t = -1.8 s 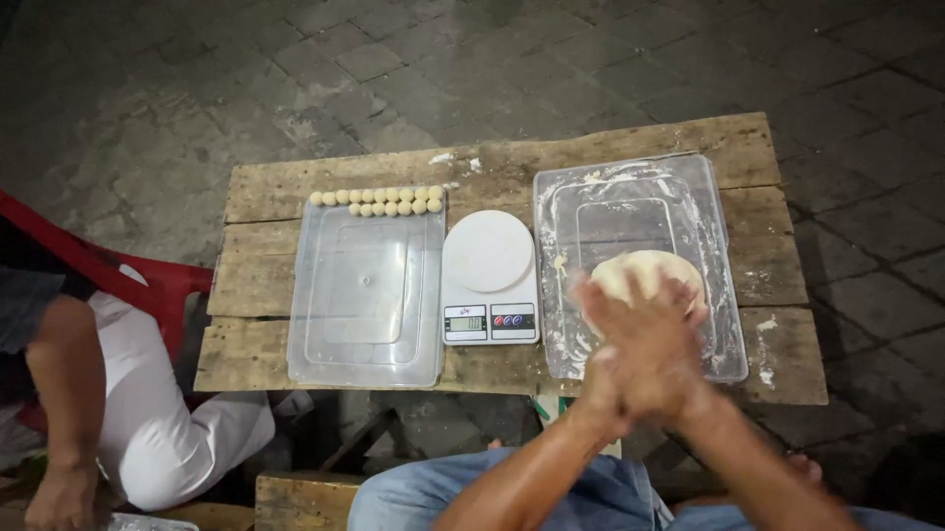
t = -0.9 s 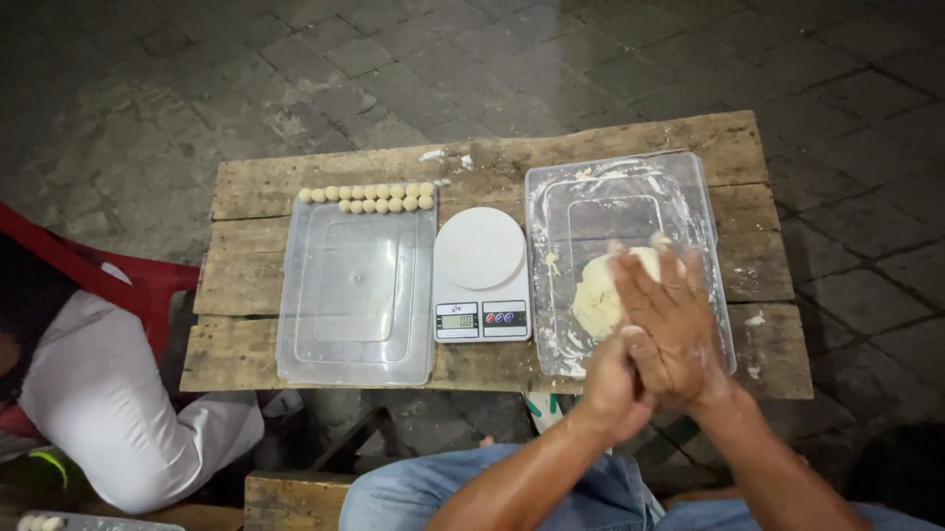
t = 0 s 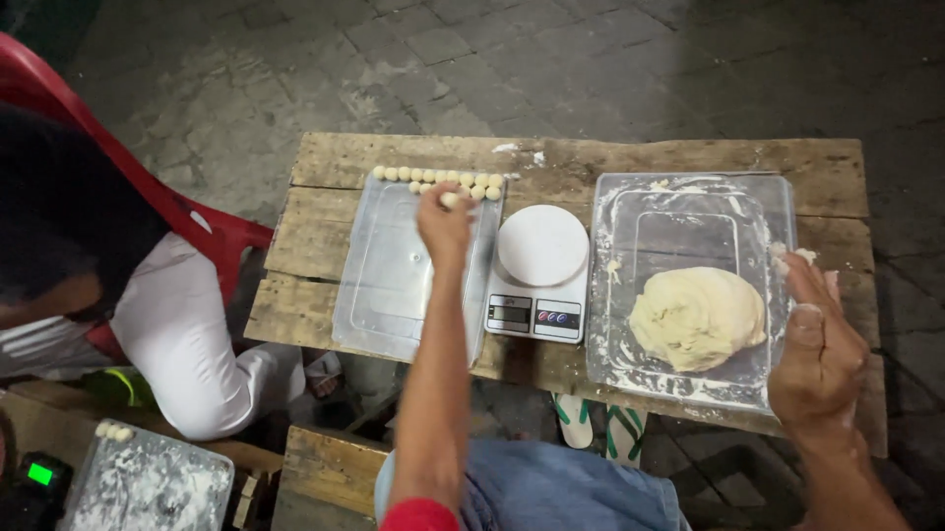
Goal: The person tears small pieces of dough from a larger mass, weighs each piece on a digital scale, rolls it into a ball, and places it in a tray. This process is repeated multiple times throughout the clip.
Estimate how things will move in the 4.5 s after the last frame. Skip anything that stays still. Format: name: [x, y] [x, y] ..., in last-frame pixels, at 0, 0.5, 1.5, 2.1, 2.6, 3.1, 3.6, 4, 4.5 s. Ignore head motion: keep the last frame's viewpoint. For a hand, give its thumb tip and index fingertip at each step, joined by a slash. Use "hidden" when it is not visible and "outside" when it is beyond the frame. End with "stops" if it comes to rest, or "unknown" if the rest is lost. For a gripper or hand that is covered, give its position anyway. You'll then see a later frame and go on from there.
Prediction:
small dough ball: [449, 199] [401, 187] stops
small dough ball: hidden hidden hidden hidden [710, 338] [732, 337] [755, 332] [780, 310] [731, 306]
left hand: [466, 204]/[458, 187] [401, 196]/[400, 176] [421, 202]/[399, 180] outside [666, 383]/[675, 313] [704, 368]/[698, 321] [700, 369]/[708, 321] [700, 371]/[703, 324] [709, 340]/[694, 297]
right hand: [808, 310]/[789, 269] [791, 301]/[773, 271] [791, 301]/[799, 285] [907, 400]/[905, 384] [701, 352]/[713, 322] [718, 338]/[730, 321] [740, 339]/[757, 320] [776, 319]/[795, 300] [791, 322]/[746, 293]

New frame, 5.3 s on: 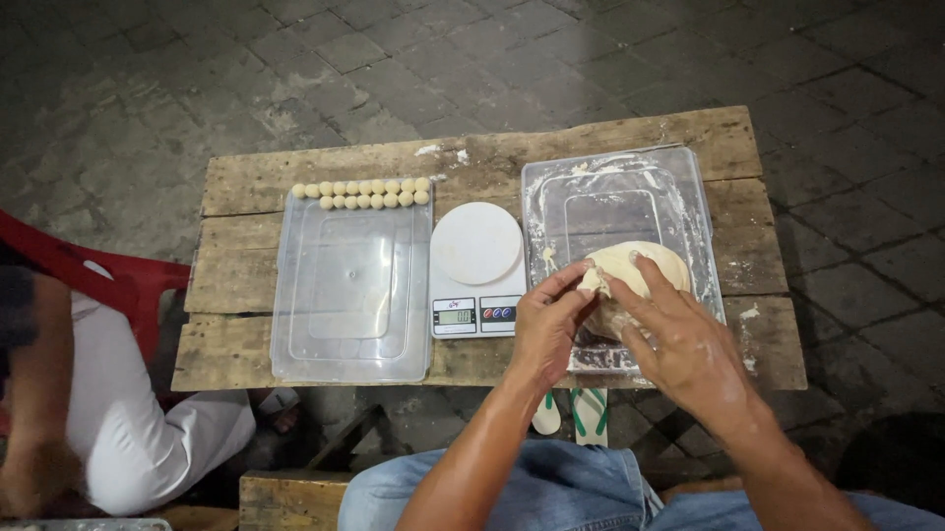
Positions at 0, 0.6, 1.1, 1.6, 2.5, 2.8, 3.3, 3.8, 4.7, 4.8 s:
small dough ball: [591, 280] [620, 282] [617, 292] [607, 286] [479, 249] stops
left hand: [597, 290]/[591, 264] [627, 316]/[614, 265] [607, 289]/[600, 275] [607, 298]/[600, 272] [474, 272]/[471, 244] [486, 257]/[469, 230] [573, 397]/[558, 370] [559, 398]/[560, 382] [577, 410]/[563, 375] [578, 410]/[563, 372]
right hand: [627, 323]/[606, 282] [634, 300]/[636, 289] [630, 309]/[627, 292] [658, 291]/[624, 283] [681, 285]/[683, 271] [723, 294]/[715, 269] [674, 404]/[664, 357] [608, 397]/[583, 365] [655, 401]/[645, 345] [657, 408]/[644, 356]

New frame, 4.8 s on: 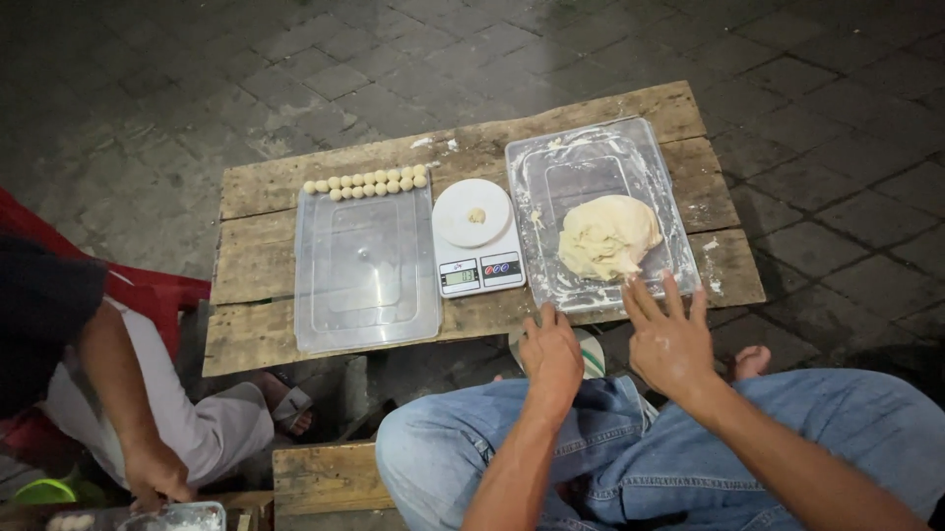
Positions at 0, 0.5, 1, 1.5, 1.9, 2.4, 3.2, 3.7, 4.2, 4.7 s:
tiny pinch of dough: hidden hidden hidden hidden hidden [643, 273] [646, 272] [633, 286] [616, 283] [606, 279]
left hand: [575, 348]/[558, 317] [568, 348]/[558, 318] [559, 341]/[557, 318] [573, 322]/[565, 312] [576, 315]/[571, 305] [580, 317]/[576, 304] [575, 326]/[573, 309] [615, 314]/[607, 293] [619, 283]/[611, 272] [595, 282]/[591, 276]
right hand: [641, 330]/[625, 288] [652, 322]/[656, 278] [583, 326]/[571, 299] [640, 253]/[645, 247] [628, 275]/[642, 257] [630, 279]/[639, 266] [640, 283]/[646, 270] [635, 295]/[635, 289] [660, 275]/[639, 259] [624, 291]/[631, 265]

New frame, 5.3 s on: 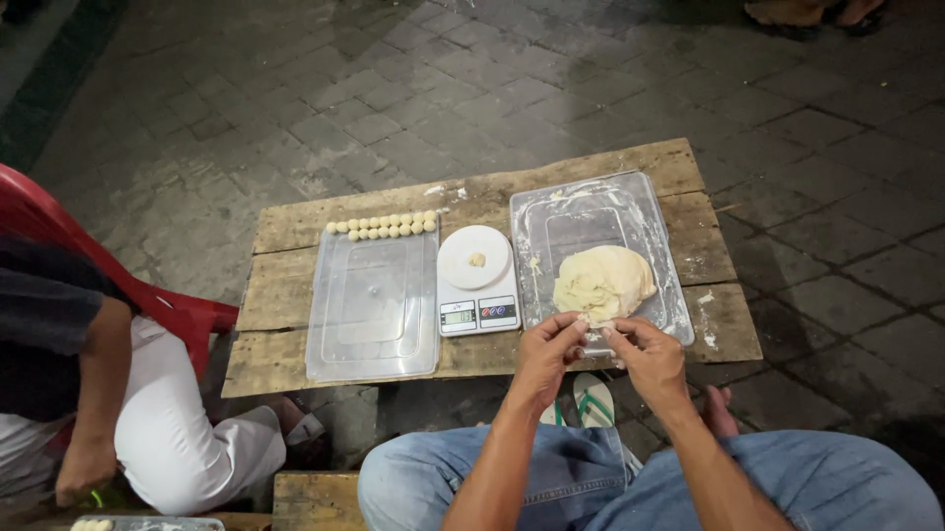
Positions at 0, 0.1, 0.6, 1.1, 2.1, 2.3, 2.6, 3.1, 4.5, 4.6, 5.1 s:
tiny pinch of dough: [595, 323] [595, 324] [526, 292] [487, 267] hidden hidden hidden hidden hidden hidden hidden
left hand: [585, 327]/[584, 318] [584, 326]/[584, 318] [528, 292]/[527, 287] [487, 268]/[482, 263] [472, 260]/[473, 254] [475, 270]/[471, 251] [471, 265]/[467, 254] [475, 272]/[475, 251] [468, 259]/[455, 253] [473, 257]/[458, 250] [486, 269]/[479, 261]
right hand: [609, 331]/[613, 322] [611, 330]/[615, 321] [621, 299]/[627, 290] [624, 288]/[624, 274] [621, 294]/[608, 282] [627, 295]/[609, 284] [626, 290]/[619, 276] [618, 294]/[615, 286] [617, 292]/[622, 285] [615, 289]/[622, 282] [610, 294]/[615, 289]

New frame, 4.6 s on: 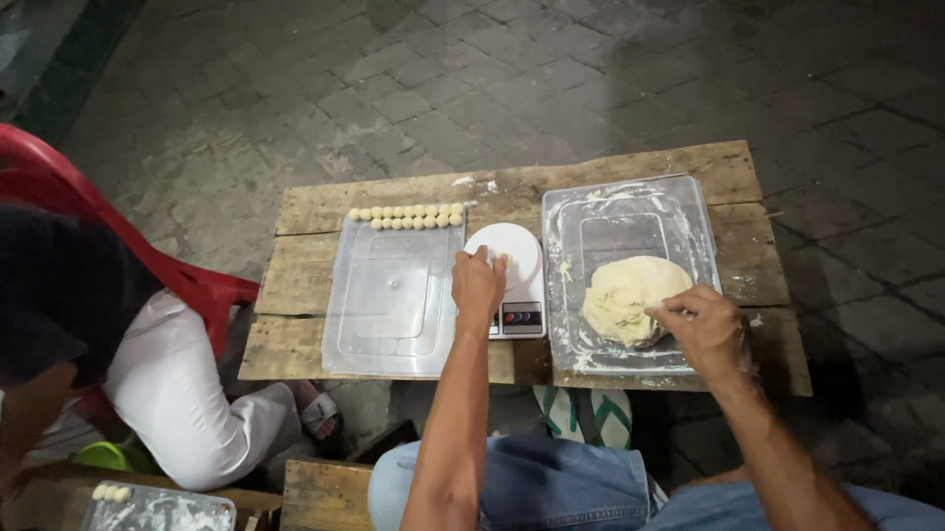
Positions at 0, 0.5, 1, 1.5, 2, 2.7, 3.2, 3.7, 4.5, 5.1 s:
small dough ball: [499, 260] [510, 267] [580, 275] [628, 284] [625, 283] hidden hidden hidden hidden hidden
left hand: [501, 261]/[484, 252] [513, 274]/[506, 265] [583, 280]/[573, 270] [617, 294]/[612, 281] [603, 270]/[606, 274] [595, 285]/[670, 285] [570, 277]/[626, 253] [618, 308]/[638, 318] [590, 310]/[617, 281] [618, 300]/[653, 284]
right hand: [653, 309]/[662, 302] [647, 314]/[653, 308] [627, 299]/[635, 266] [639, 290]/[644, 275] [635, 300]/[637, 278] [616, 324]/[620, 266] [579, 362]/[592, 304] [607, 336]/[609, 263] [623, 308]/[608, 259] [605, 325]/[599, 273]

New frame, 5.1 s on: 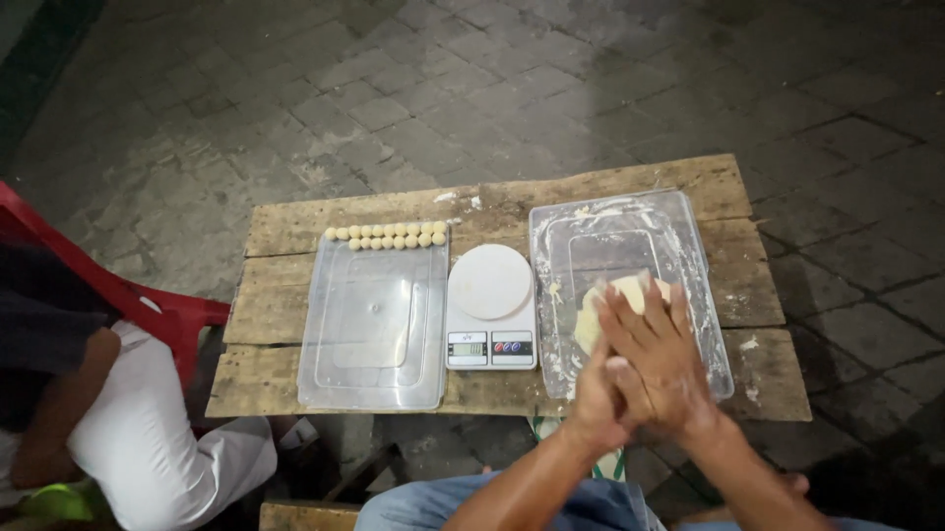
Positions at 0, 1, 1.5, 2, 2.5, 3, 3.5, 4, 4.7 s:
small dough ball: hidden hidden hidden [499, 279] [350, 258] [338, 240] stops
left hand: [611, 329]/[648, 311] [616, 343]/[651, 314] [609, 318]/[639, 326] [530, 276]/[521, 264] [359, 268]/[355, 254] [340, 249]/[335, 238] [335, 249]/[319, 231] [570, 399]/[586, 369] [607, 406]/[614, 404]
right hand: [602, 362]/[593, 306] [596, 383]/[583, 310] [610, 354]/[601, 295] [736, 292]/[721, 255] [699, 290]/[693, 266] [687, 286]/[682, 267] [693, 296]/[698, 284] [643, 364]/[663, 327] [644, 374]/[646, 331]

